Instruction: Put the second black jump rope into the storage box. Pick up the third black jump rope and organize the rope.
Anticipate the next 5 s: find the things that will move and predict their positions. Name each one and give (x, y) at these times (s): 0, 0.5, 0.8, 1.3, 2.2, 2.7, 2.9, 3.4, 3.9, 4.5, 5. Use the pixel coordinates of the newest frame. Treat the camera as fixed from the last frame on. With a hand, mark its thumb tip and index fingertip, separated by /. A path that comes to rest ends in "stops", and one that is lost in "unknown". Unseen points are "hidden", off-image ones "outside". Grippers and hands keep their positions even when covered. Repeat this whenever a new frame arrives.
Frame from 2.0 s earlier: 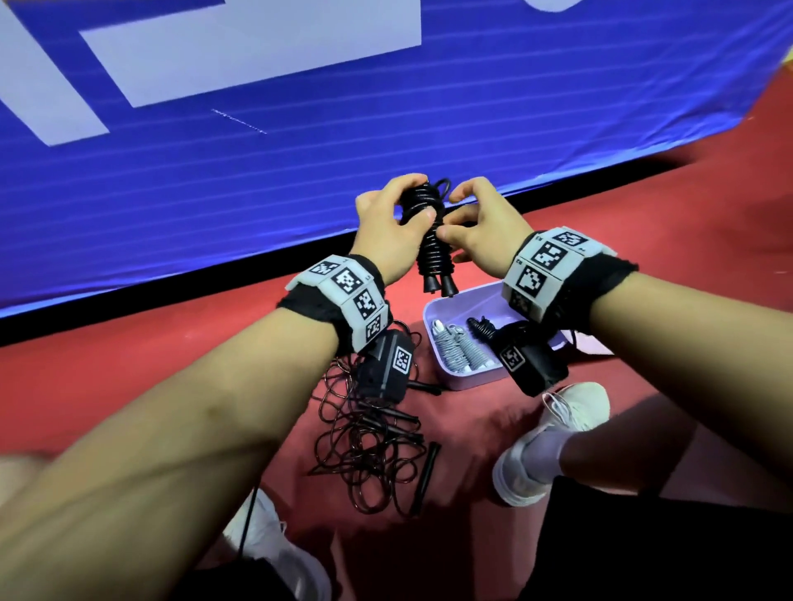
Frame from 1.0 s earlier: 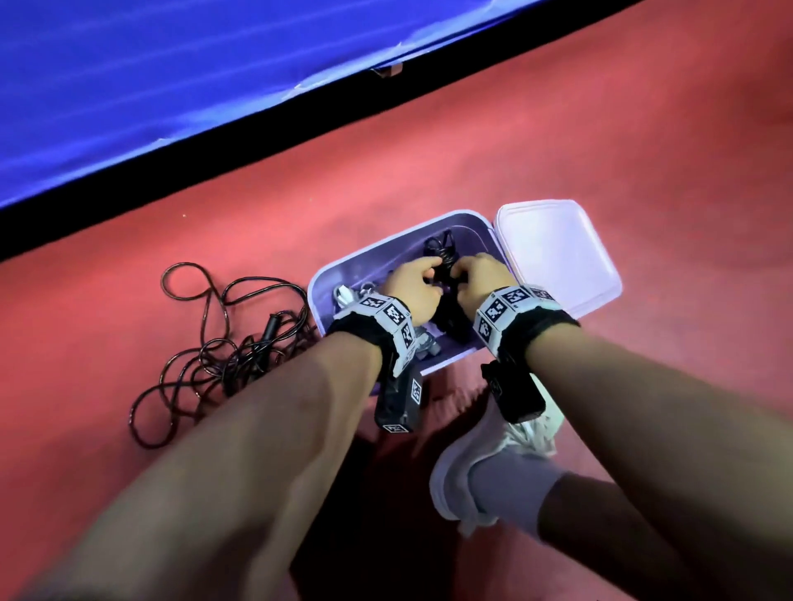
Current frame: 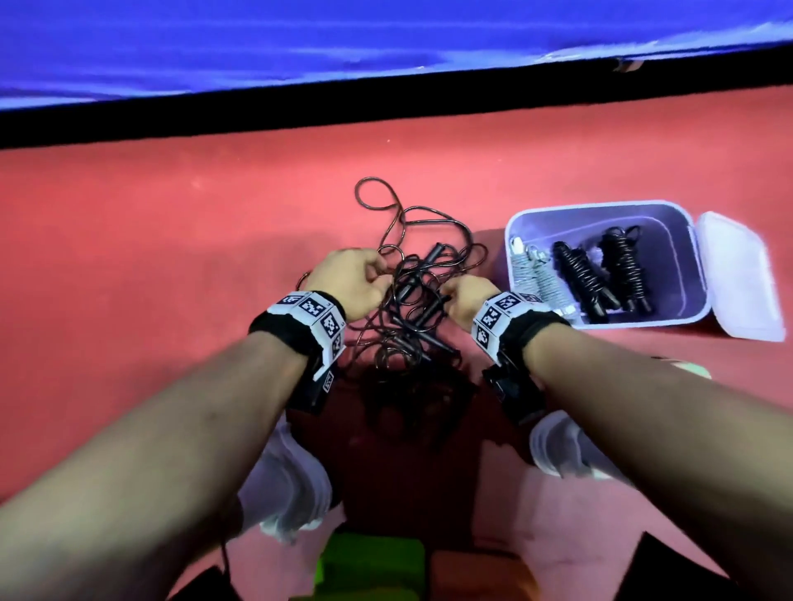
black jump rope: (415, 273) (403, 273) (398, 264) (374, 207) (383, 120) (440, 72) (429, 83) (406, 86) (398, 102) (372, 125) (399, 128)
left hand: (390, 277)/(390, 275) (387, 305)/(393, 280) (377, 276)/(386, 265) (412, 122)/(389, 40) outside (468, 14)/(469, 7) (446, 20)/(456, 16) (414, 85)/(432, 67) (397, 91)/(413, 73) outside outside/(428, 27)
right hand: (449, 306)/(439, 291) (402, 319)/(405, 304) (408, 266)/(411, 271) outside/(407, 21) (353, 124)/(346, 143) outside outside outside outside (326, 67)/(358, 126) outside

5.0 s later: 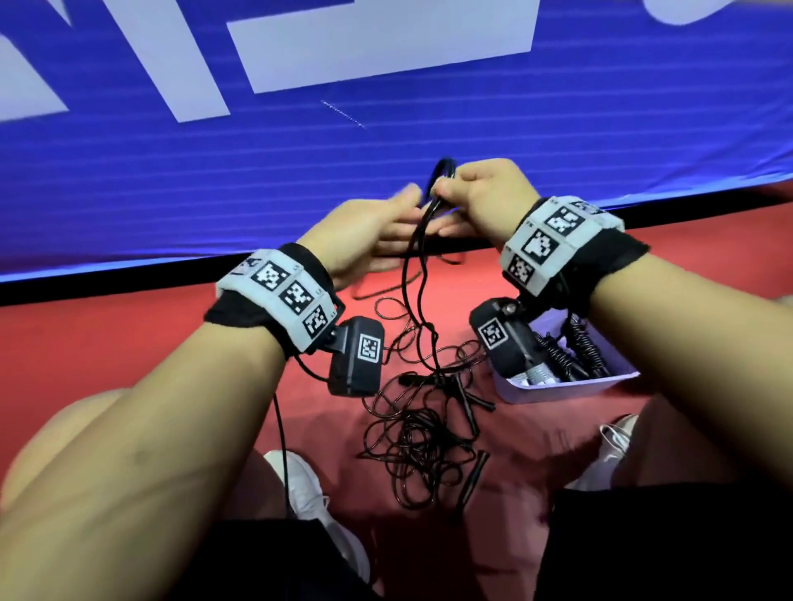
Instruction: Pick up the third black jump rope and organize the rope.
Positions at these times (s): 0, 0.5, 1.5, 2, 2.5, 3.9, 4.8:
black jump rope: (419, 254) (411, 256) (442, 259) (443, 258) (402, 277) (416, 278) (403, 268)
left hand: (420, 192)/(429, 220) (402, 195)/(409, 201) (443, 256)/(451, 240) (452, 248)/(457, 256) (396, 196)/(402, 206) (431, 277)/(438, 282) (432, 250)/(433, 244)
right hand: (434, 185)/(442, 196) (405, 226)/(411, 236) (479, 131)/(472, 143) (464, 129)/(455, 153) (400, 277)/(396, 267) (512, 103)/(492, 132) (480, 137)/(472, 151)

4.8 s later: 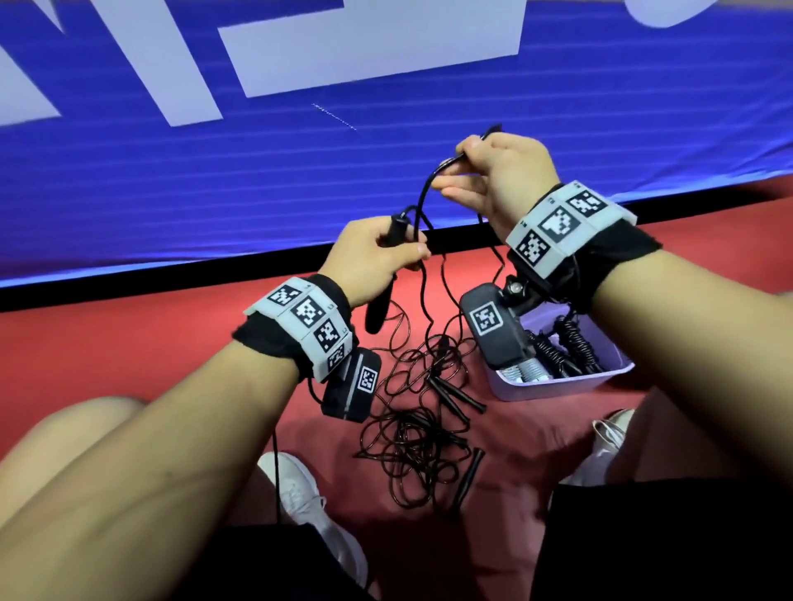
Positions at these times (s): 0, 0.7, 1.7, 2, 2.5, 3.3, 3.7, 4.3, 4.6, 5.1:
black jump rope: (394, 266) (386, 270) (406, 283) (404, 282) (394, 288) (393, 284) (406, 264) (403, 253) (402, 245) (341, 178)
left hand: (423, 249)/(424, 243) (418, 241)/(423, 229) (423, 259)/(431, 259) (418, 248)/(425, 249) (419, 240)/(423, 251) (419, 255)/(426, 256) (423, 274)/(422, 272) (408, 278)/(406, 269) (402, 280)/(403, 274) (362, 203)/(361, 203)
right hand: (468, 138)/(459, 152) (460, 160)/(455, 174) (463, 158)/(455, 162) (485, 153)/(477, 155) (412, 210)/(402, 215) (408, 198)/(425, 223) (417, 185)/(423, 207) (426, 177)/(434, 202) (427, 171)/(433, 192) (428, 195)/(417, 209)

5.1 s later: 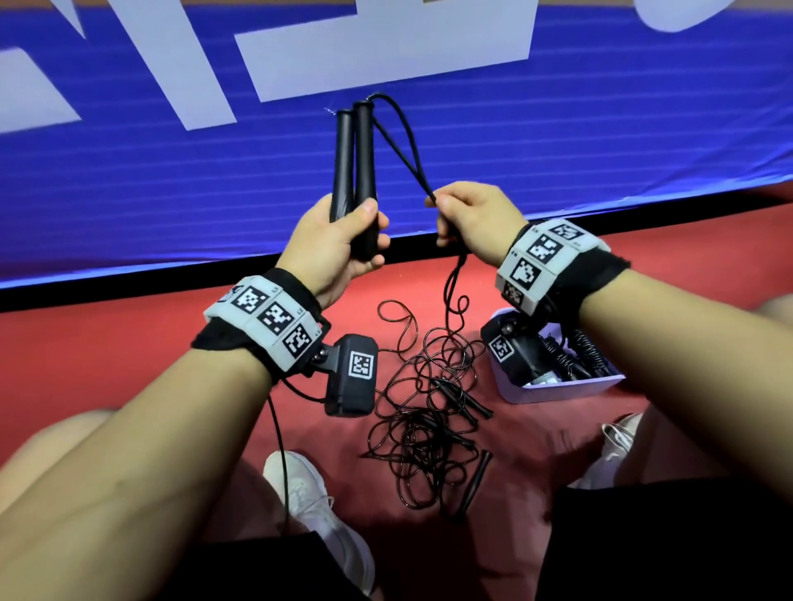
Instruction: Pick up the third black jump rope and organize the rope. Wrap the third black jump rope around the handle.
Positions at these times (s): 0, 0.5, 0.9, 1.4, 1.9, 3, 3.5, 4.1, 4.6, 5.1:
black jump rope: (356, 180) (357, 177) (370, 181) (333, 168) (316, 179) (451, 214) (406, 209) (427, 214) (392, 187) (381, 211)
left hand: (376, 205)/(375, 205) (385, 206)/(381, 202) (387, 203)/(388, 203) (368, 198)/(360, 185) (335, 212)/(324, 207) (436, 229)/(433, 216) (381, 213)/(376, 235) (419, 231)/(399, 208) (370, 190)/(368, 190) (367, 209)/(361, 210)
right hand: (441, 197)/(429, 211) (404, 241)/(404, 259) (388, 257)/(403, 283) (389, 267)/(410, 291) (421, 256)/(447, 270) (457, 217)/(462, 235) (386, 268)/(389, 279) (415, 205)/(407, 234) (393, 240)/(393, 267) (390, 261)/(383, 283)

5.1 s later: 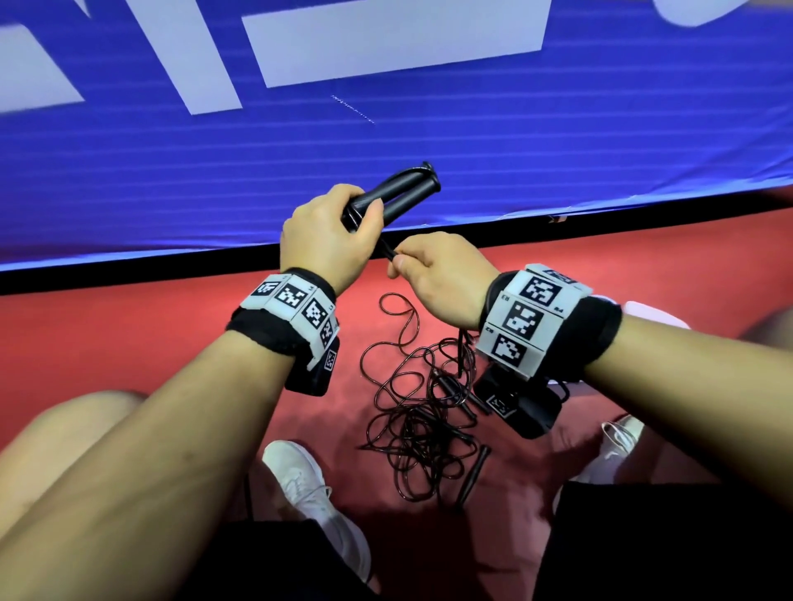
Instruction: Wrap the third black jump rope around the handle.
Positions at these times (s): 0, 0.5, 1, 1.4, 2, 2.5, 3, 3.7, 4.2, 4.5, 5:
black jump rope: (388, 202) (373, 220) (447, 260) (462, 233) (436, 188) (431, 177) (395, 190) (420, 234) (464, 267) (458, 230) (424, 192)
left hand: (374, 199)/(368, 201) (363, 216)/(344, 209) (456, 287)/(420, 255) (453, 246)/(429, 230) (392, 199)/(407, 195) (412, 175)/(417, 185) (388, 185)/(372, 184) (410, 215)/(385, 236) (461, 282)/(439, 266) (447, 237)/(433, 234) (400, 194)/(406, 186)
right hand: (396, 252)/(388, 275) (424, 266)/(431, 262) (433, 203)/(432, 211) (451, 214)/(470, 224) (416, 207)/(405, 220) (396, 227)/(391, 222) (397, 244)/(407, 259) (436, 200)/(436, 215) (453, 208)/(459, 214) (463, 223)/(448, 220) (413, 266)/(400, 242)

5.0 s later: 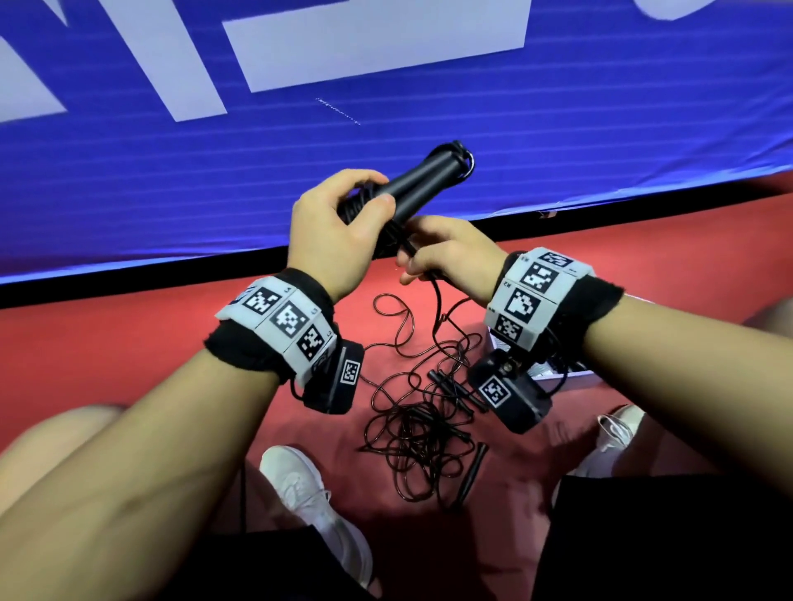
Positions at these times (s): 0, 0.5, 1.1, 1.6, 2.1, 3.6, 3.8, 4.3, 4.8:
black jump rope: (409, 192) (416, 202) (419, 184) (391, 167) (365, 191) (434, 209) (414, 189) (383, 189) (380, 199)
left hand: (384, 196)/(390, 187) (384, 187)/(397, 195) (411, 180)/(412, 188) (393, 179)/(387, 172) (367, 207)/(353, 192) (430, 230)/(422, 173) (413, 208)/(404, 188) (385, 204)/(364, 184) (383, 215)/(363, 198)
right hand: (401, 267)/(387, 243) (379, 238)/(378, 238) (392, 222)/(400, 227) (412, 247)/(420, 241) (396, 233)/(410, 259) (422, 237)/(417, 251) (407, 278)/(394, 267) (408, 226)/(408, 251) (409, 237)/(412, 258)

